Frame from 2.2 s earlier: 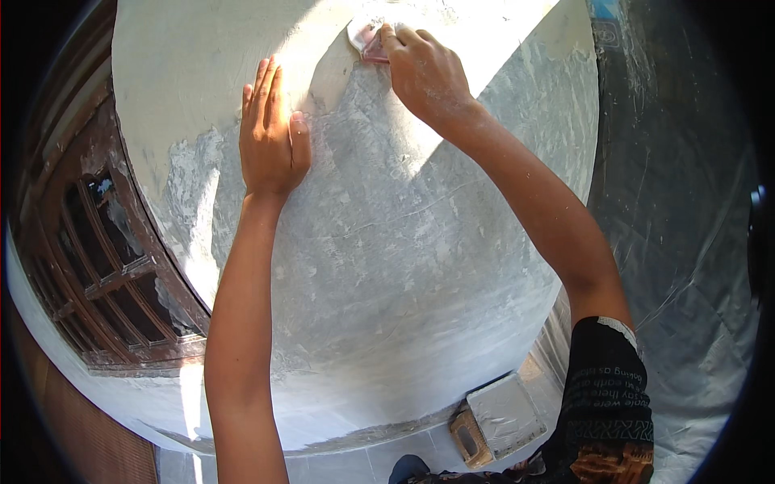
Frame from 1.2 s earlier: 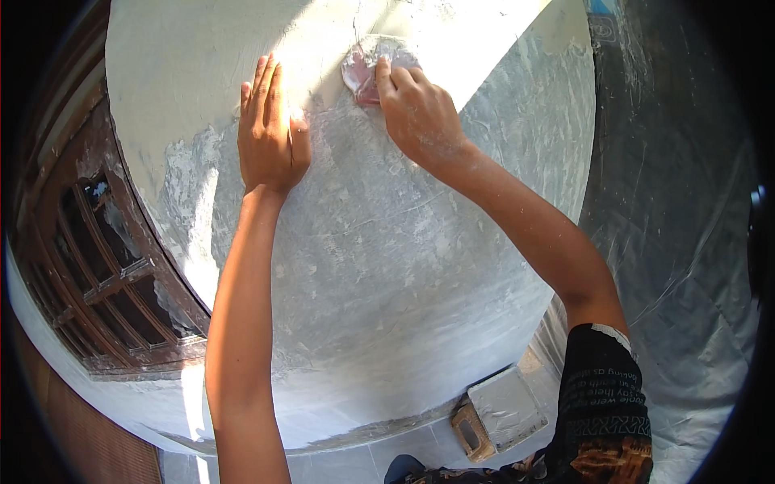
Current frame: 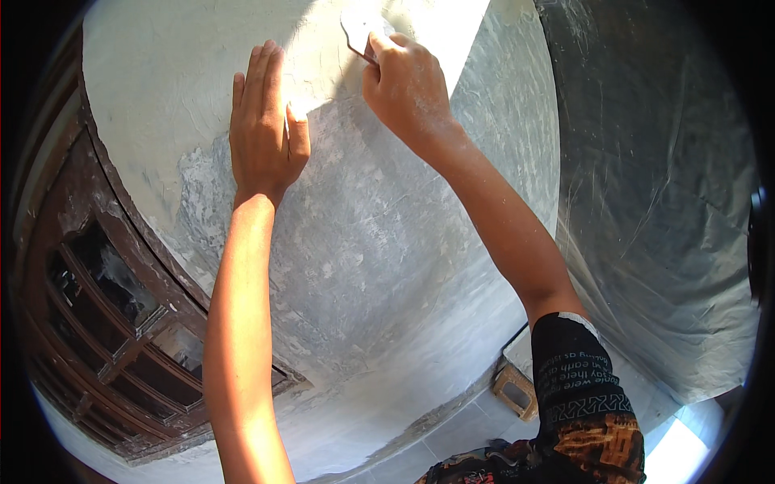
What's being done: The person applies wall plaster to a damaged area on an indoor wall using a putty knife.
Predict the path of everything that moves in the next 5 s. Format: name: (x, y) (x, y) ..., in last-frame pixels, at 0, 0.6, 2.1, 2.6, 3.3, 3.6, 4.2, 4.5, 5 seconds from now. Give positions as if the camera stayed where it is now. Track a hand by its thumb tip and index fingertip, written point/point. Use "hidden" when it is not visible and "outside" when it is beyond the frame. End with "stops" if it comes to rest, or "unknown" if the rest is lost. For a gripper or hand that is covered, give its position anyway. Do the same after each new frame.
red plaster-coated putty scraper: (368, 33) (394, 6) (345, 51) (339, 118) (381, 10) (359, 67) (380, 36) (376, 48) (359, 68)
left hand: (293, 101)/(284, 46) (293, 99)/(285, 45) (283, 103)/(272, 52) (279, 105)/(264, 53) (285, 102)/(279, 50) stops
right hand: (377, 62)/(378, 52) (395, 38)/(395, 25) (358, 80)/(353, 64) (357, 139)/(345, 113) (392, 33)/(392, 16) (371, 85)/(368, 60) (397, 60)/(392, 33) (390, 68)/(382, 45) (378, 91)/(370, 66)

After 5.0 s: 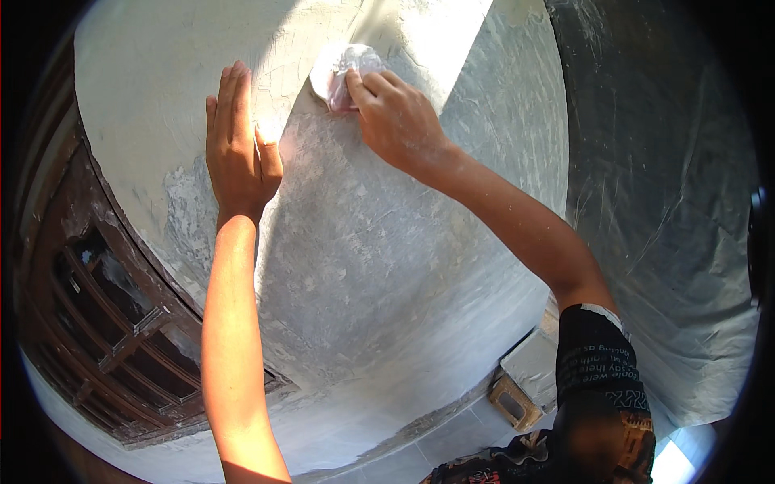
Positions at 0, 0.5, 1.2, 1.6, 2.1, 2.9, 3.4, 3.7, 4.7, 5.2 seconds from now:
red plaster-coated putty scraper: (344, 76) (453, 204) (552, 326) (530, 389) (505, 408) (537, 403) (520, 387) (523, 389) (536, 373) (533, 276)
left hand: (260, 121)/(249, 67) (325, 168)/(317, 112) (520, 317)/(521, 295) (514, 368)/(517, 354) unknown
right hand: (365, 101)/(356, 73) (468, 216)/(454, 216) (554, 332)/(549, 333) (532, 396)/(530, 395) (508, 412)/(507, 413) (540, 406)/(540, 407) (525, 393)/(524, 390) (530, 392)/(528, 389) (543, 373)/(538, 372) (542, 281)/(536, 272)

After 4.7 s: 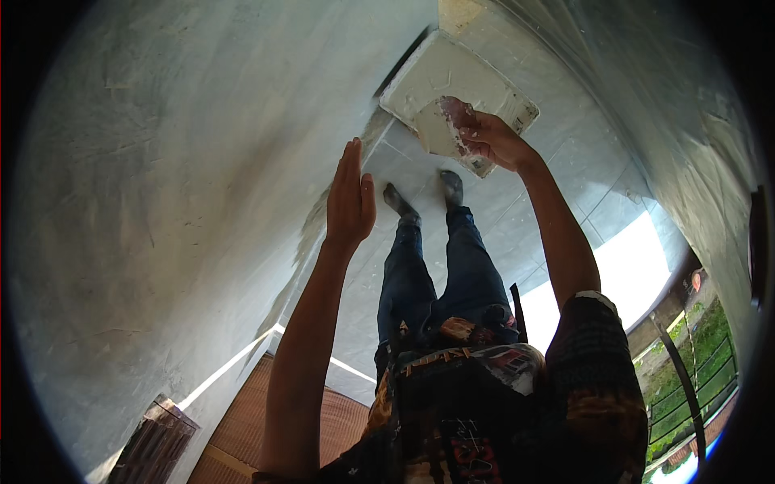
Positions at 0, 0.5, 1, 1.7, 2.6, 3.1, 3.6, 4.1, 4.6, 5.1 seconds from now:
red plaster-coated putty scraper: (446, 128) outside hidden hidden hidden hidden hidden hidden hidden hidden
left hand: (365, 176)/(356, 142) (118, 220)/(48, 183) unknown
right hand: (460, 130)/(451, 124) outside unknown

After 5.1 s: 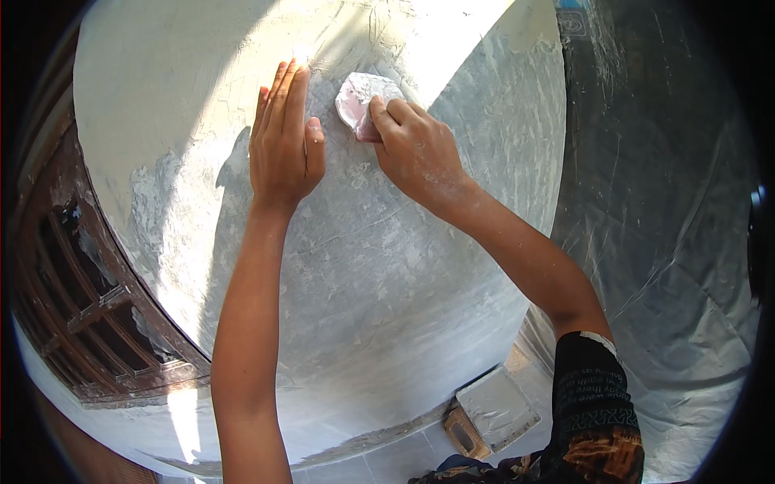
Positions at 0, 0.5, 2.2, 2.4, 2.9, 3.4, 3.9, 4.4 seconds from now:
red plaster-coated putty scraper: (366, 104) (363, 104) (380, 38) (367, 46) (369, 31) (379, 48) (428, 20) (412, 96)
left hand: (306, 122)/(303, 69) (305, 121)/(300, 68) (303, 118)/(294, 65) (294, 120)/(283, 67) (293, 119)/(283, 67) (293, 117)/(280, 66) (294, 116)/(282, 66) (298, 116)/(288, 66)
right hand: (389, 113)/(387, 87) (389, 116)/(385, 87) (398, 62)/(402, 49) (381, 74)/(386, 59) (382, 60)/(385, 48) (398, 74)/(393, 52) (443, 36)/(435, 19) (437, 114)/(424, 91)

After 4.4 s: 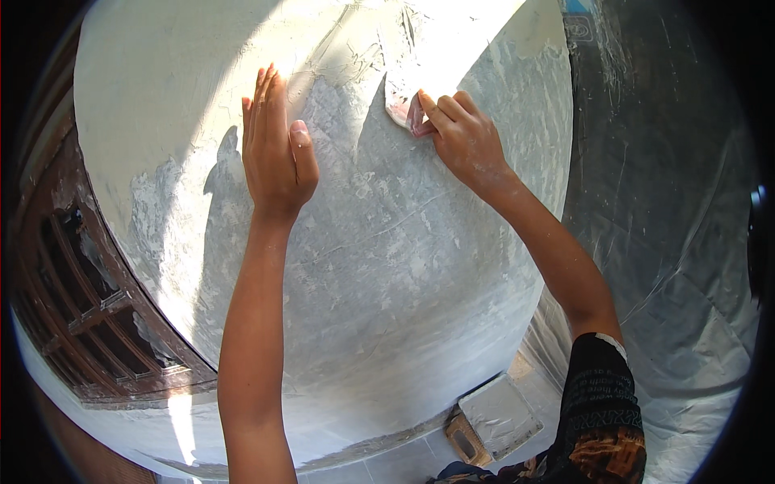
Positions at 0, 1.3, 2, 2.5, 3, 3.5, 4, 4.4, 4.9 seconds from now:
red plaster-coated putty scraper: (411, 104) (406, 47) (388, 43) (382, 44) (415, 37) (403, 33) (387, 25) (396, 17) (372, 12)
left hand: (294, 126)/(283, 75) (295, 126)/(283, 76) (284, 124)/(267, 70) (278, 123)/(260, 72) (282, 122)/(262, 71) (288, 123)/(271, 70) (231, 115)/(224, 60) stops
right hand: (437, 122)/(423, 99) (405, 85)/(410, 61) (402, 75)/(407, 58) (398, 80)/(401, 52) (427, 64)/(431, 50) (414, 62)/(420, 42) (394, 56)/(398, 38) (398, 56)/(403, 39) (376, 44)/(381, 30)

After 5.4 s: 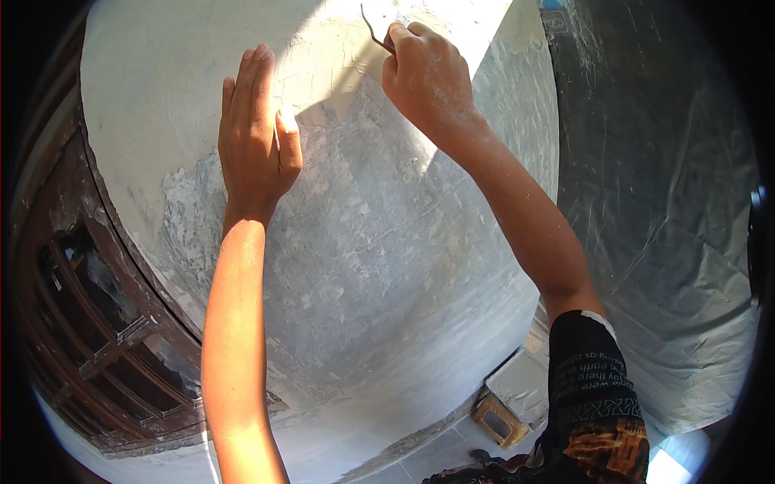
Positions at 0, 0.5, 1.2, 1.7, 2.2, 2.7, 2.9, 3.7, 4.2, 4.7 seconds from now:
red plaster-coated putty scraper: (383, 24) (396, 19) (377, 87) (390, 91) (401, 91) (404, 102) (425, 45) (490, 228) (558, 273) (551, 345)
right hand: (394, 57)/(394, 39) (406, 56)/(406, 37) (395, 114)/(395, 91) (411, 111)/(408, 88) (423, 113)/(419, 93) (421, 122)/(419, 99) (433, 77)/(431, 57) (499, 242)/(492, 243) (566, 279)/(560, 281) (554, 349)/(550, 350)

